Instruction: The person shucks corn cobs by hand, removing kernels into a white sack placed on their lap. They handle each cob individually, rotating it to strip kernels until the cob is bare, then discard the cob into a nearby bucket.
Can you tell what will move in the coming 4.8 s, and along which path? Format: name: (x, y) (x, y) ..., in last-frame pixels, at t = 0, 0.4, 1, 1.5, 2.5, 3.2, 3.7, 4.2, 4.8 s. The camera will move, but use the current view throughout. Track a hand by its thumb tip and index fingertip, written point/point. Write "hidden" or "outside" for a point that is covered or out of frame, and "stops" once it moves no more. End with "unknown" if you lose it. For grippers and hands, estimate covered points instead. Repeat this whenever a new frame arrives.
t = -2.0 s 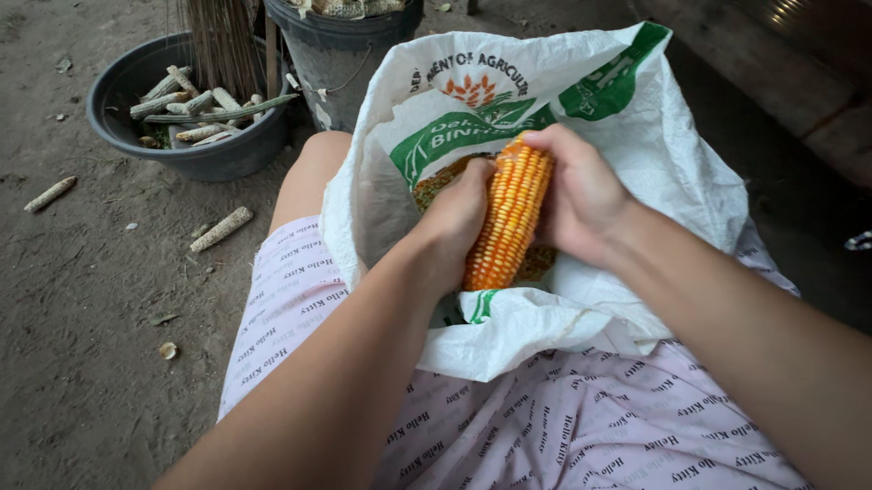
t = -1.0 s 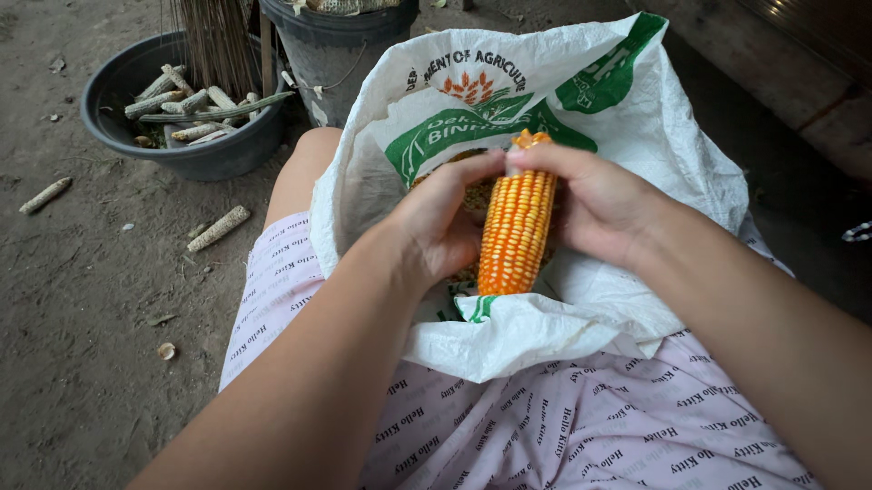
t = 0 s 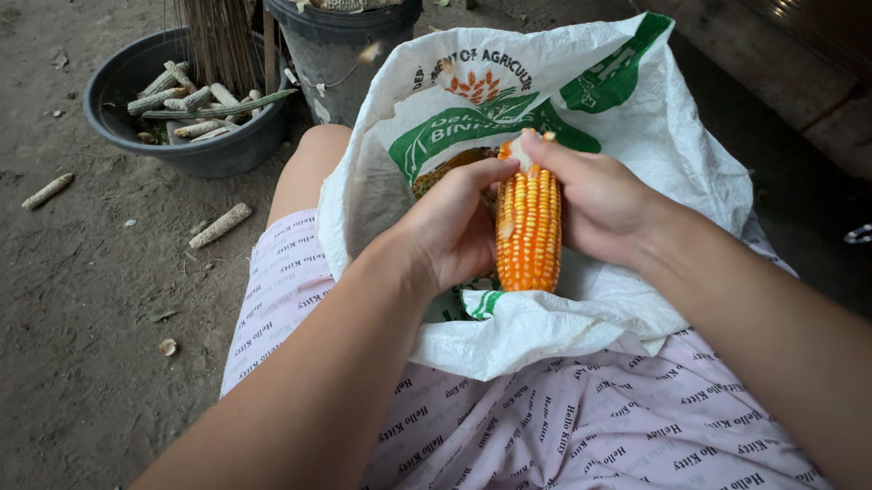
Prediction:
orange corn cob: (527, 218) (509, 227) (504, 230) (517, 226) (502, 214) (514, 204) (532, 210) (528, 222) (527, 221)
left hand: (511, 159)/(542, 172) (488, 153)/(536, 181) (493, 162)/(525, 183) (507, 174)/(535, 183) (526, 179)/(539, 188) (491, 149)/(518, 181) (487, 163)/(510, 194) (485, 169)/(502, 198) (494, 165)/(505, 202)
right hand: (531, 136)/(505, 147) (499, 180)/(483, 183) (501, 192)/(474, 202) (518, 169)/(481, 184) (491, 210)/(475, 215) (528, 166)/(490, 185) (520, 152)/(495, 193) (535, 168)/(507, 215) (537, 161)/(499, 204)

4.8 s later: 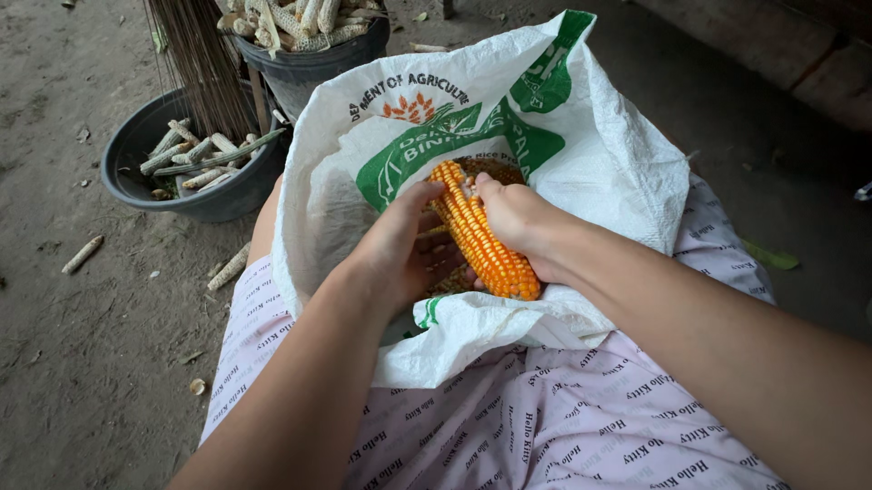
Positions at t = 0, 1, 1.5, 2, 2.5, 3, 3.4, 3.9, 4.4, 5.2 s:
orange corn cob: (484, 231) (448, 201) (467, 215) (468, 220) (459, 222) (452, 236) (456, 233) (457, 228) (446, 213) (452, 225)
left hand: (439, 184)/(464, 215) (407, 151)/(452, 190) (446, 183)/(471, 204) (444, 167)/(467, 188) (433, 161)/(457, 171) (441, 170)/(460, 185) (431, 153)/(454, 179) (419, 162)/(447, 170) (414, 155)/(441, 161) (421, 160)/(430, 174)
right hand: (480, 173)/(456, 218) (445, 151)/(429, 196) (474, 157)/(463, 197) (467, 156)/(439, 187) (437, 203)/(435, 220) (450, 198)/(437, 232) (457, 175)/(435, 210) (438, 173)/(436, 197) (440, 257)/(435, 171) (444, 182)/(444, 220)

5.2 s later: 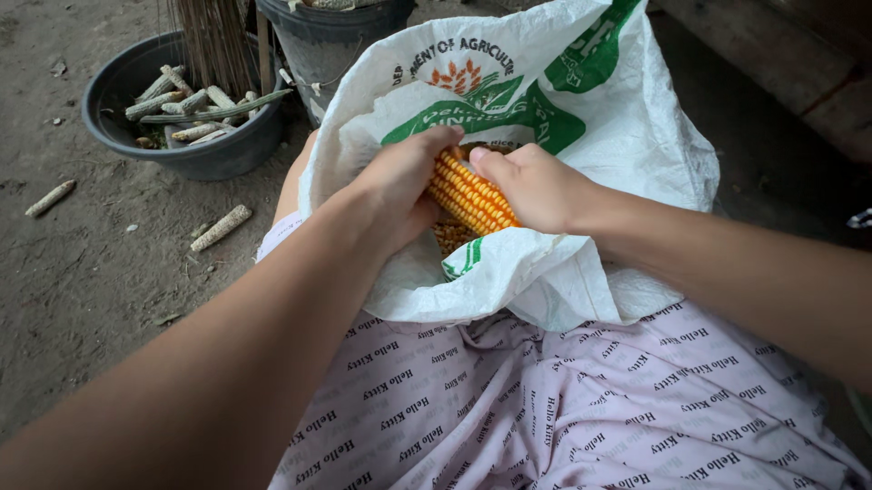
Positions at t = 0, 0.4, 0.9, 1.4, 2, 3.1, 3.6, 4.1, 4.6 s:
orange corn cob: (478, 199) (500, 194) (479, 199) (492, 198) (487, 195) (463, 217) (480, 218) (489, 217) (492, 207)
left hand: (458, 126)/(464, 143) (455, 113)/(476, 129) (452, 120)/(463, 129) (466, 133)/(472, 127) (450, 118)/(469, 129) (449, 140)/(465, 149) (458, 149)/(477, 156) (456, 162)/(479, 167) (448, 136)/(469, 151)
right hand: (477, 153)/(469, 194) (492, 124)/(457, 190) (465, 138)/(434, 175) (484, 154)/(463, 191) (483, 154)/(464, 186) (464, 189)/(461, 192) (454, 176)/(495, 214) (463, 188)/(516, 212) (464, 182)/(516, 214)

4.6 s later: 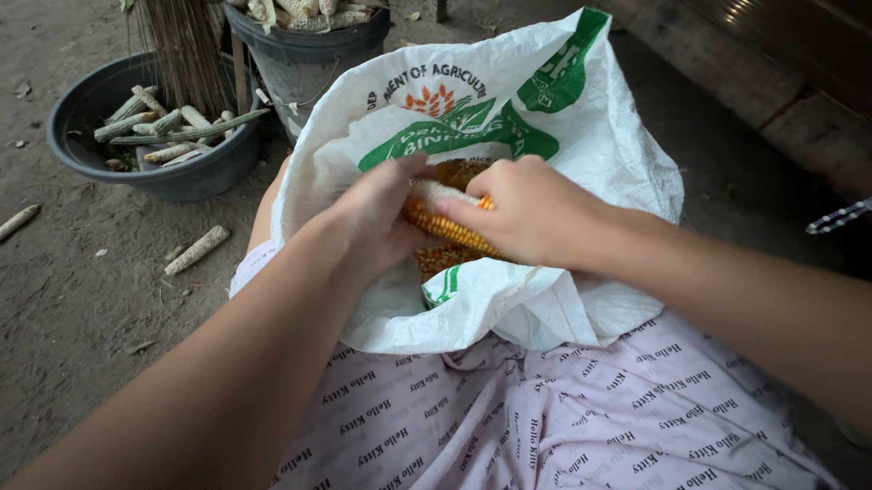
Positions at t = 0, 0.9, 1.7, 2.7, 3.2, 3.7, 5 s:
orange corn cob: (470, 229) (510, 228) (479, 235) (502, 242) (495, 245) stops
left hand: (426, 159)/(447, 172) (459, 148)/(467, 166) (446, 154)/(465, 178) (441, 159)/(454, 141) (440, 145)/(471, 150) (433, 171)/(464, 166) (449, 157)/(469, 186)
right hand: (440, 207)/(493, 236) (465, 168)/(468, 217) (465, 193)/(464, 233) (455, 190)/(449, 236) (430, 232)/(431, 233) (448, 224)/(445, 240) (445, 233)/(462, 244)

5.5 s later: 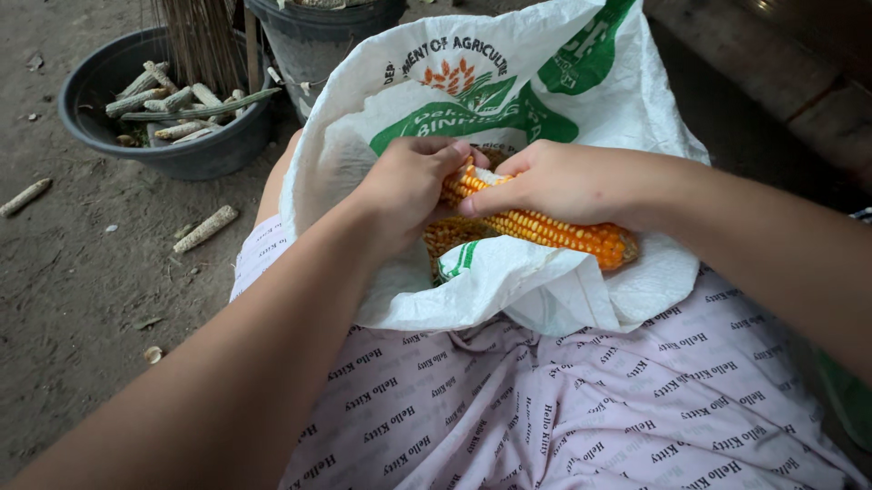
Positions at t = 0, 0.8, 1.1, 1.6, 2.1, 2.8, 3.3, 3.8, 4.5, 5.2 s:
orange corn cob: (535, 222) (538, 228) (545, 216) (533, 208) (531, 201) (521, 210) (530, 219) (531, 217) (531, 218) (526, 200)
left hand: (462, 144)/(482, 165) (473, 145)/(486, 166) (490, 147)/(499, 158) (438, 111)/(460, 152) (443, 120)/(485, 176) (427, 109)/(488, 173) (415, 114)/(482, 177) (413, 101)/(486, 170) (422, 105)/(485, 177) (426, 102)/(496, 166)
right hand: (454, 208)/(483, 232) (478, 234)/(512, 223) (465, 191)/(490, 220) (472, 170)/(502, 205) (459, 158)/(487, 187) (449, 142)/(486, 180) (471, 154)/(488, 177) (465, 170)/(488, 166) (473, 147)/(479, 186) (481, 114)/(465, 160)

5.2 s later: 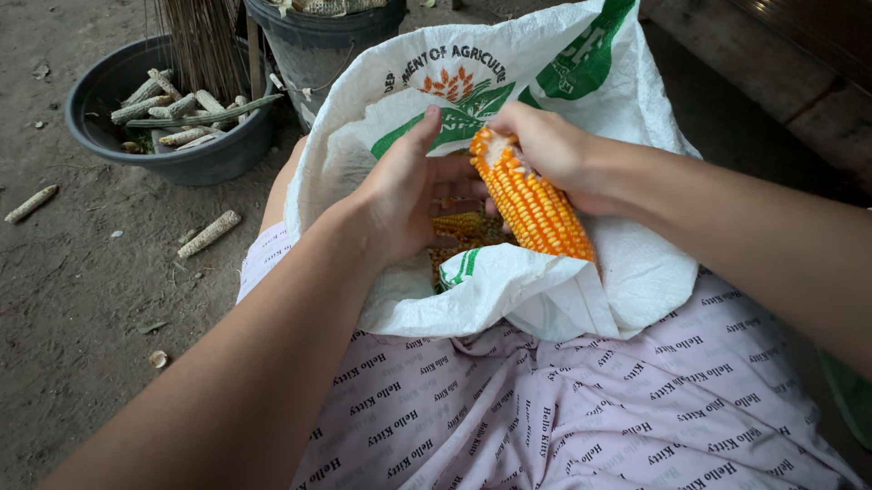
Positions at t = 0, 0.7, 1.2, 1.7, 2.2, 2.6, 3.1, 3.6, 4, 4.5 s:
left hand: (434, 106)/(502, 169) (432, 100)/(498, 175) (431, 103)/(492, 174) (429, 101)/(498, 178) (470, 128)/(486, 167) (476, 143)/(499, 166) (468, 144)/(479, 167) (471, 140)/(492, 171) (466, 115)/(487, 138) (451, 119)/(473, 144)
right hand: (488, 117)/(472, 163) (465, 141)/(475, 171) (474, 124)/(482, 153) (494, 148)/(488, 180) (482, 144)/(459, 177) (494, 153)/(457, 178) (482, 138)/(462, 170) (497, 122)/(480, 162) (492, 98)/(458, 148) (493, 137)/(468, 188)

